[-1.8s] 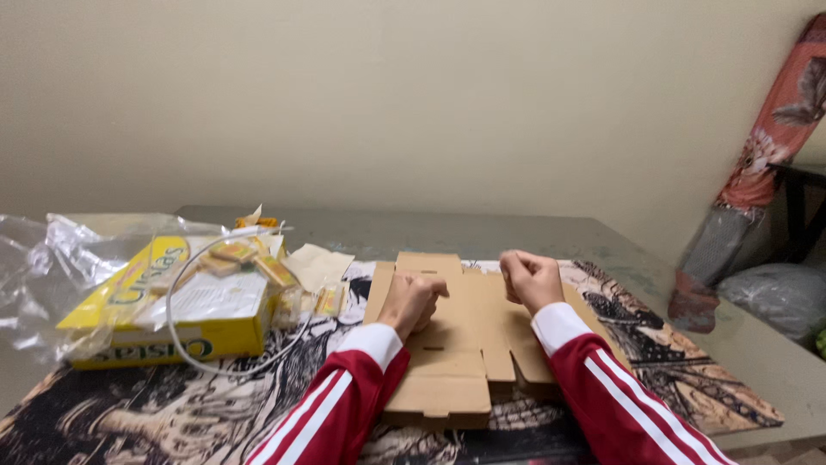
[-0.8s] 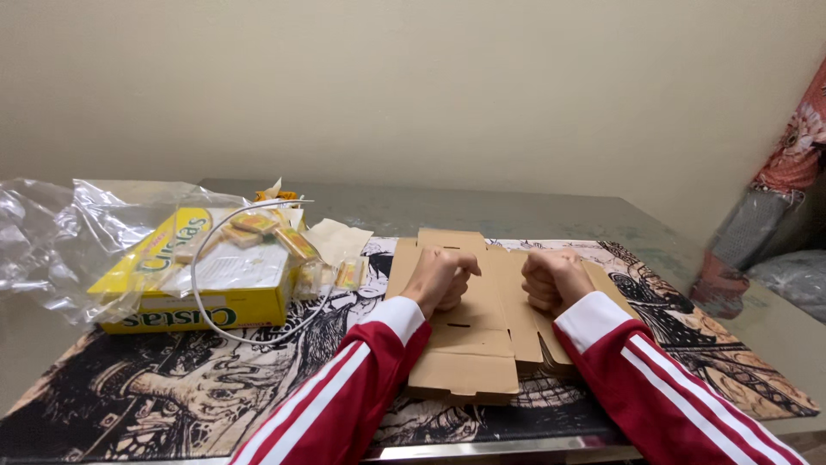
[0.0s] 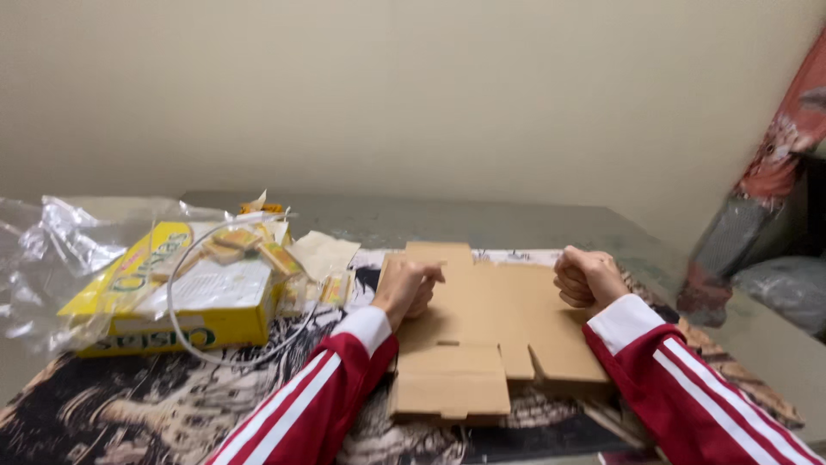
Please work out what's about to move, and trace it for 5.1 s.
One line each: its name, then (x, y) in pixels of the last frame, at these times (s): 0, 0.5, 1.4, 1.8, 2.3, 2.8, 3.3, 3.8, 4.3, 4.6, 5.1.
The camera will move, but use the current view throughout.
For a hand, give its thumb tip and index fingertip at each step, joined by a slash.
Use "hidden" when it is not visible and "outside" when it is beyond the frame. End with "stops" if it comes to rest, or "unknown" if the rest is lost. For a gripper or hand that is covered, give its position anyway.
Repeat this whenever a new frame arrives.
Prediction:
stack of flat brown cardboard box blanks: (493, 310) (493, 310) (493, 310) (493, 310) (493, 310) (493, 310) (485, 303) (481, 307) (480, 296) (480, 296) (488, 290)
left hand: (450, 279)/(427, 291) (445, 259)/(441, 271) (440, 255)/(436, 247) (425, 254)/(405, 251) (423, 256)/(400, 251) (423, 256)/(402, 259) (425, 253)/(399, 252) (420, 253)/(383, 271) (407, 250)/(371, 255) (413, 252)/(392, 265) (427, 255)/(391, 270)
right hand: (552, 260)/(584, 280) (552, 267)/(545, 264) (559, 278)/(557, 290) (556, 279)/(556, 291) (555, 279)/(562, 292) (556, 278)/(556, 293) (614, 338)/(636, 316) (598, 387)/(613, 362) (593, 331)/(622, 291) (588, 321)/(616, 304) (532, 290)/(567, 271)

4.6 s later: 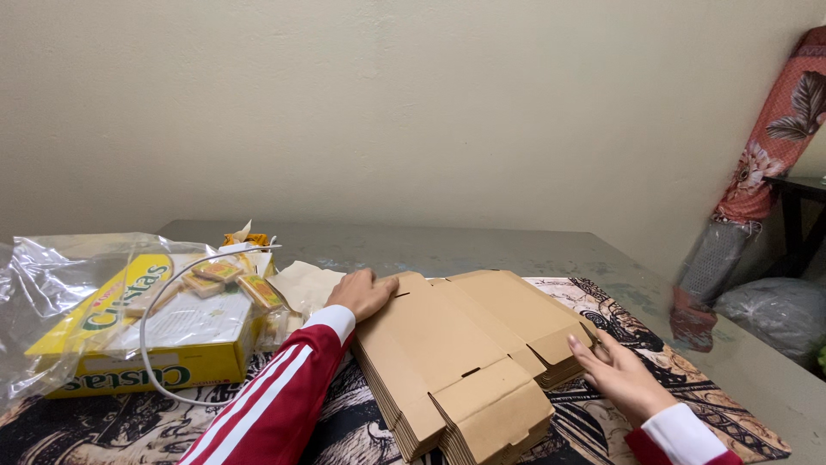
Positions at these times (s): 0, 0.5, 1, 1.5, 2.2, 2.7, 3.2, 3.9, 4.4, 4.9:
stack of flat brown cardboard box blanks: (465, 329) (473, 322) (478, 320) (464, 315) (458, 313) (459, 311) stops
left hand: (398, 284)/(378, 297) (412, 288)/(377, 303) (417, 299)/(395, 295) (404, 309)/(378, 304) (400, 308)/(366, 294) (380, 286)/(369, 274) (403, 313)/(394, 297) (403, 312)/(391, 294) (399, 302)/(393, 288) (397, 305)/(372, 292)
right hand: (573, 352)/(601, 334) (517, 321)/(552, 301) (559, 335)/(576, 311) (552, 355)/(567, 332) (546, 340)/(563, 318) (546, 338)/(563, 314) (547, 337)/(562, 318) (545, 337)/(560, 318) (580, 324)/(570, 315) (557, 336)/(569, 315)

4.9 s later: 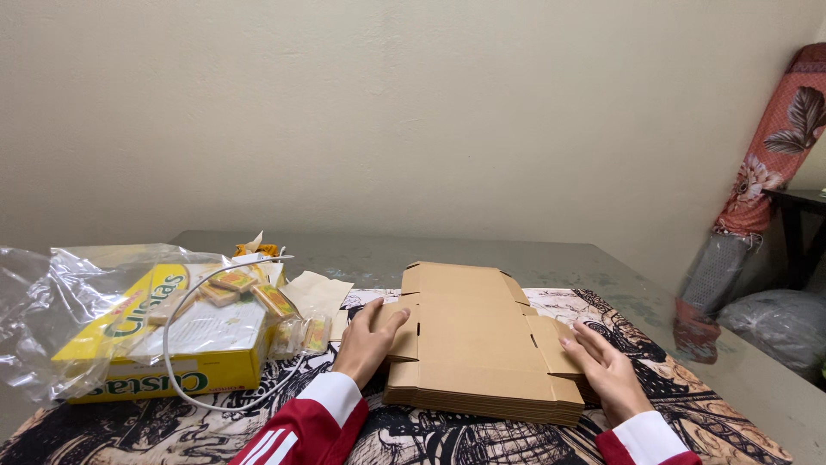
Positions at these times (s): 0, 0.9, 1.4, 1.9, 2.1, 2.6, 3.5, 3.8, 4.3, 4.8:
left hand: (406, 317)/(380, 304) (452, 442)/(451, 341) (466, 427)/(465, 366) (470, 419)/(462, 377) (471, 412)/(465, 377) (451, 385)/(465, 356) (446, 386)/(458, 357) (446, 390)/(459, 354) (422, 398)/(449, 341) (412, 369)/(443, 339)
right hand: (563, 347)/(574, 327) (563, 354)/(563, 336) (528, 444)/(516, 358) (508, 427)/(499, 370) (508, 419)/(502, 380) (510, 408)/(506, 371) (512, 408)/(497, 365) (546, 402)/(514, 351) (542, 404)/(511, 360) (546, 405)/(519, 349)

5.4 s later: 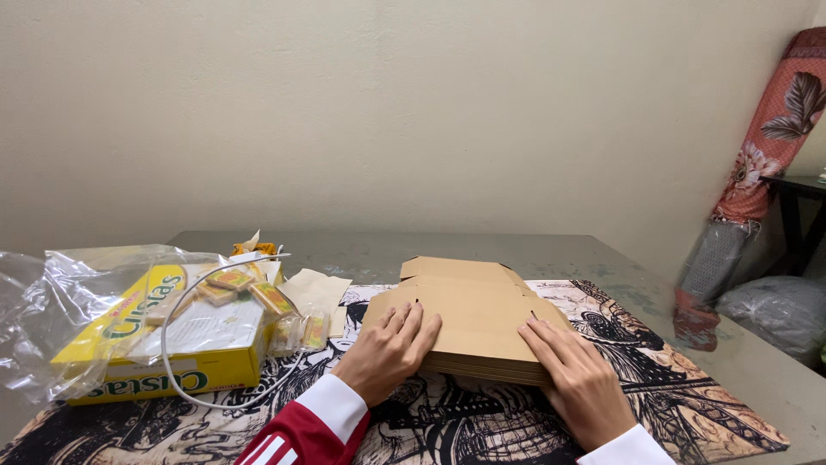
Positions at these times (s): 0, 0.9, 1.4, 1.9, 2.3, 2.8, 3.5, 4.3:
stack of flat brown cardboard box blanks: (467, 300) (516, 214) (499, 242) (498, 255) (500, 241) (500, 246) (493, 225) (491, 217)
left hand: (413, 346)/(437, 322) (442, 245)/(419, 230) (437, 267)/(425, 267) (432, 276)/(423, 276) (477, 331)/(471, 307) (479, 327)/(447, 292) (440, 300)/(449, 295) (449, 296)/(451, 292)
right hand: (546, 381)/(525, 333) (646, 297)/(735, 272) (577, 312)/(512, 304) (514, 347)/(513, 343) (543, 332)/(542, 322) (549, 316)/(532, 313) (537, 324)/(552, 312) (504, 342)/(530, 317)

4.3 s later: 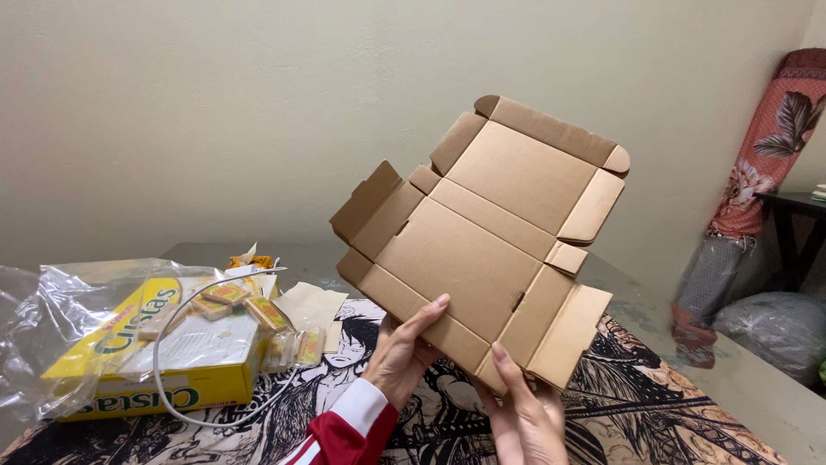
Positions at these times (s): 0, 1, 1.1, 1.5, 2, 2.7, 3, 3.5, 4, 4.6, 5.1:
stack of flat brown cardboard box blanks: (485, 232) (509, 216) (510, 210) (526, 223) (511, 258) (480, 268) (486, 257) (484, 289) (471, 281) (482, 289) (457, 275)
left hand: (443, 311)/(446, 307) (437, 305)/(434, 288) (433, 305)/(416, 285) (446, 312)/(413, 298) (425, 307)/(436, 295) (394, 295)/(397, 296) (394, 294)/(400, 288) (430, 304)/(429, 312) (416, 293)/(413, 289) (451, 332)/(457, 329) (419, 315)/(434, 310)
right hand: (498, 359)/(525, 333) (579, 320)/(587, 304) (580, 314)/(591, 307) (569, 322)/(571, 315) (561, 342)/(567, 335) (559, 331)/(568, 324) (585, 311)/(589, 307) (600, 312)/(602, 306) (547, 333)/(545, 329) (557, 334)/(559, 337) (512, 348)/(513, 344)

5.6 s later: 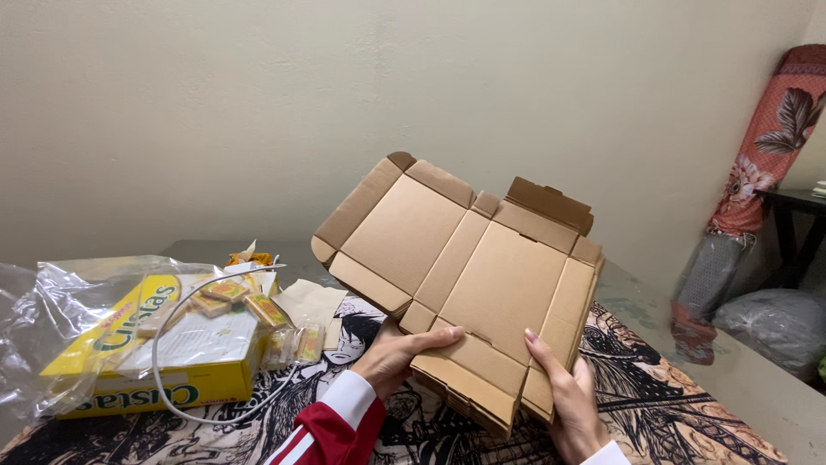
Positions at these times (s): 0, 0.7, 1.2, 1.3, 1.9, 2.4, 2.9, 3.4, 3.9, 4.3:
stack of flat brown cardboard box blanks: (465, 273) (490, 269) (504, 257) (506, 253) (542, 231) (550, 232) (480, 259) (469, 260) (466, 261) (479, 249)
left hand: (458, 342)/(462, 334) (459, 325)/(451, 314) (488, 338)/(487, 332) (481, 349)/(486, 354) (479, 327)/(460, 304) (492, 339)/(460, 306) (436, 309)/(447, 306) (444, 322)/(448, 319) (441, 318)/(447, 316) (432, 298)/(444, 300)
right hand: (531, 343)/(536, 339) (554, 346)/(560, 352) (555, 340)/(567, 346) (555, 340)/(572, 345) (550, 338)/(555, 337) (566, 337)/(566, 343) (548, 339)/(563, 331) (540, 328)/(550, 322) (539, 331)/(544, 324) (567, 324)/(581, 311)

